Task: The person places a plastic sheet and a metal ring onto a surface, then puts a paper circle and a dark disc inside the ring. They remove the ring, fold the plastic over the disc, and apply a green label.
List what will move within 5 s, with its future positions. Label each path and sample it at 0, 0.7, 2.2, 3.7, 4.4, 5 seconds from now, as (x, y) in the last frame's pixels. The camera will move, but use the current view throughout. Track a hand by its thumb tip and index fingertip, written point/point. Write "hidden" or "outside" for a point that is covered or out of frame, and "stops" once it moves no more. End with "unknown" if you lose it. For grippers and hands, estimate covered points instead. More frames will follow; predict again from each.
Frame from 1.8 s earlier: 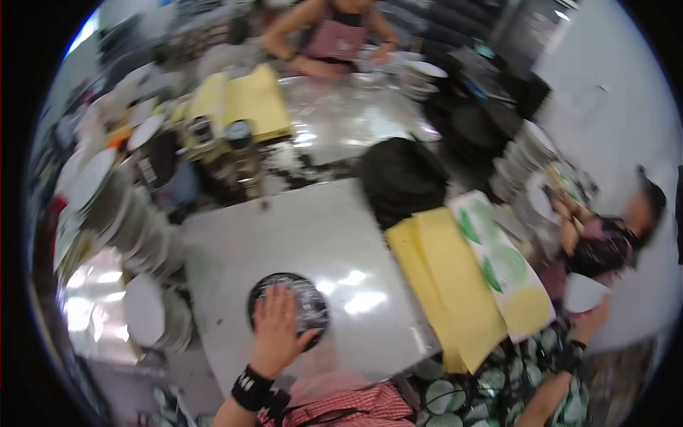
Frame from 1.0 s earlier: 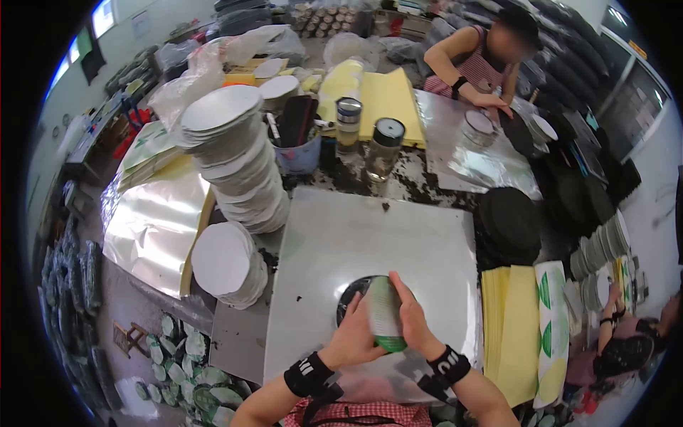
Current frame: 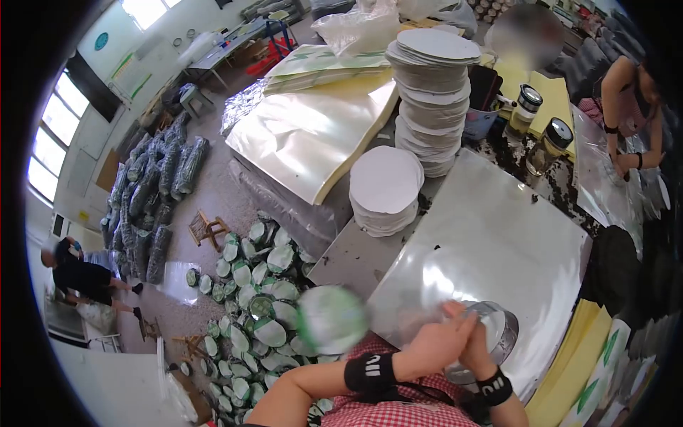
metal ring: (480, 342) (459, 352) (501, 279) stops
clear plastic sheet: (486, 262) (499, 273) (547, 272) (535, 280) (511, 279) (524, 277)
white paper circle: hidden (386, 179) (513, 249) hidden hidden hidden
dark seaweed disc: hidden (620, 264) (628, 261) (506, 272) (509, 277) (512, 280)
left hand: (457, 338)/(470, 311) (387, 331)/(388, 323) (495, 292)/(507, 286) (452, 378)/(466, 372) (496, 302)/(495, 285) (506, 296)/(516, 270)
right hand: (447, 325)/(449, 308) (458, 390)/(473, 378) (629, 283)/(637, 287) (488, 296)/(495, 252) (548, 323)/(557, 311) (540, 283)/(548, 276)

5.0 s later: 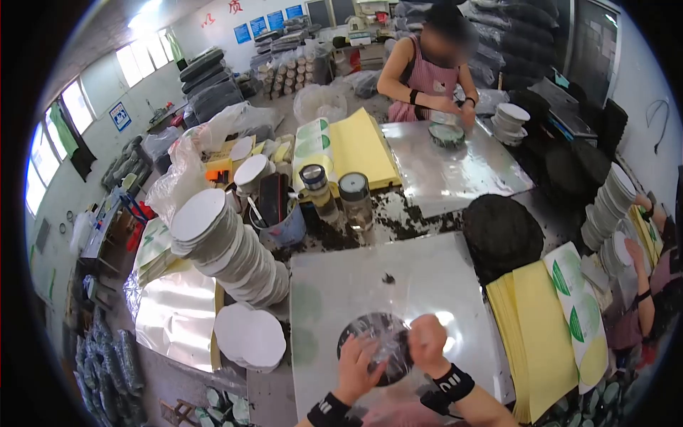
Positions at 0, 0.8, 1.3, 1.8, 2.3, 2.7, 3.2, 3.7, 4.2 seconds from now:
metal ring: (376, 349) (376, 349) (376, 349) (376, 349) (376, 349) (376, 349) (376, 349) (398, 386) (382, 391)
dark seaweed disc: (376, 349) (378, 345) (380, 346) (380, 346) (375, 347) (375, 346) (376, 351) outside hidden
round green label: hidden (582, 325) (586, 315) (614, 323) (376, 365) (349, 356) (356, 359) outside hidden
left hand: (388, 358)/(376, 337) (391, 363)/(379, 331) (398, 365)/(379, 331) (402, 365)/(381, 330) (394, 362)/(382, 330) (397, 365)/(392, 343) (341, 362)/(335, 344) (360, 401)/(355, 383) outside
right hand: (410, 329)/(412, 318) (387, 352)/(386, 348) (571, 334)/(573, 327) (604, 331)/(612, 326) (414, 365)/(409, 342) (390, 376)/(388, 347) (358, 377)/(343, 345) (369, 391)/(363, 384) (409, 425)/(408, 406)

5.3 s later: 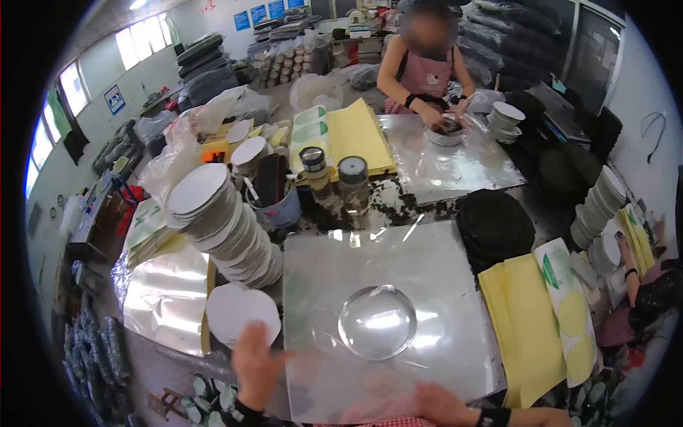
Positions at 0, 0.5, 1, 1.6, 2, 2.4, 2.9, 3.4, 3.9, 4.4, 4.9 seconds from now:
white paper circle: (249, 318) (246, 318) (369, 306) hidden hidden hidden hidden hidden hidden hidden hidden
dark seaweed disc: (496, 223) (497, 222) (497, 223) (373, 319) stops
left hand: (282, 350)/(270, 338) (272, 347)/(255, 329) (361, 354)/(368, 344) (376, 348)/(363, 309) (377, 345)/(368, 300) (388, 406)/(389, 393) (393, 363)/(378, 334) (380, 340)/(366, 325) (382, 333)/(370, 317) (375, 333)/(373, 320) (396, 343)/(380, 309)
right hand: (422, 411)/(414, 398) (486, 247)/(494, 223) (521, 241)/(525, 233) (395, 339)/(395, 290) (384, 313)/(383, 300) (388, 341)/(384, 299) (402, 329)/(400, 301) (431, 322)/(443, 296) (398, 334)/(391, 317) (390, 312)/(384, 309) (461, 305)/(458, 302)

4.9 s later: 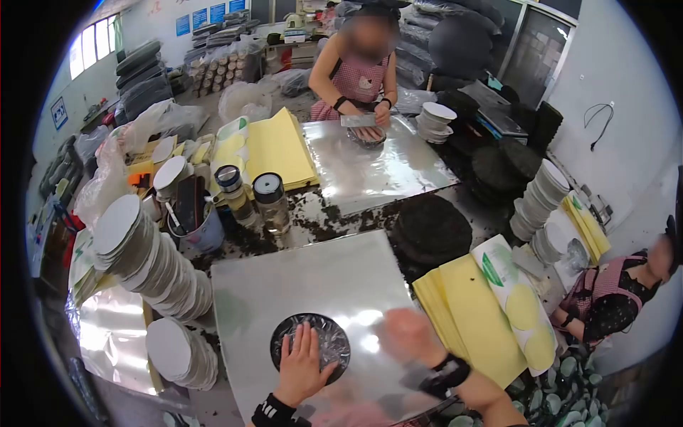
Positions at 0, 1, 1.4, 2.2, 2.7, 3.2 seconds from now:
metal ring: (309, 349) (309, 349) (309, 349) (323, 393) (329, 409) (318, 344)
dark seaweed disc: (311, 348) (307, 350) (308, 351) outside hidden hidden
round green label: (498, 264) (303, 354) (297, 357) outside hidden hidden
left hand: (335, 364)/(312, 332) (333, 369)/(326, 349) (298, 354)/(280, 333) (292, 404)/(284, 392) outside outside/(276, 425)
right hand: (396, 320)/(393, 317) (335, 376)/(329, 359) (294, 364)/(282, 333) (313, 404)/(298, 390) outside/(354, 411) (348, 391)/(343, 365)

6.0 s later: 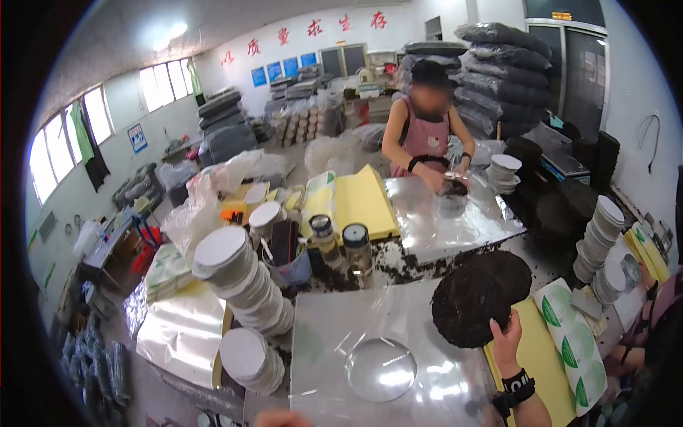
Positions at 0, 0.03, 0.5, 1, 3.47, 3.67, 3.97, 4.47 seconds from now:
dark seaweed disc: (471, 306) (471, 308) (468, 315) (459, 331) hidden (464, 323) (469, 340) (464, 316)
green printed plastic wrapper: (365, 415) (365, 415) (337, 384) hidden hidden (337, 393) hidden hidden
white paper circle: hidden hidden hidden (248, 343) hidden hidden (204, 397) (377, 363)
left hand: outside outside/(310, 426) (272, 370)/(272, 364) (279, 361)/(273, 360) unknown
right hand: (491, 322)/(499, 309) (491, 322)/(499, 309) (490, 328)/(494, 315) (487, 335)/(487, 325) unknown

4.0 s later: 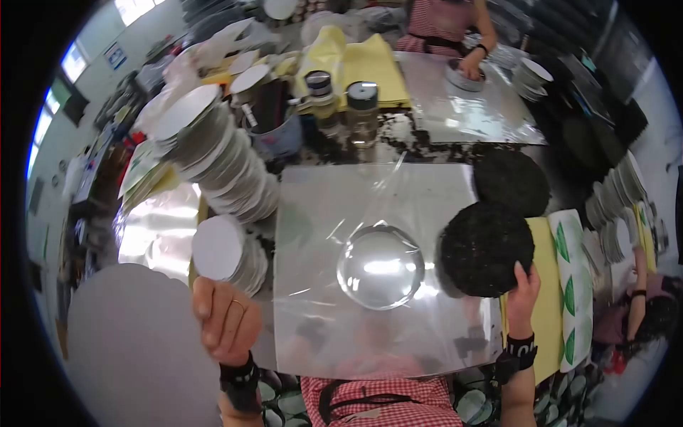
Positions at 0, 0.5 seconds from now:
dark seaweed disc: (487, 249) (491, 217)
white paper circle: (144, 347) (378, 263)
left hand: (230, 295)/(226, 302) (363, 307)/(371, 294)
right hand: (521, 265)/(518, 251) (503, 267)/(503, 249)

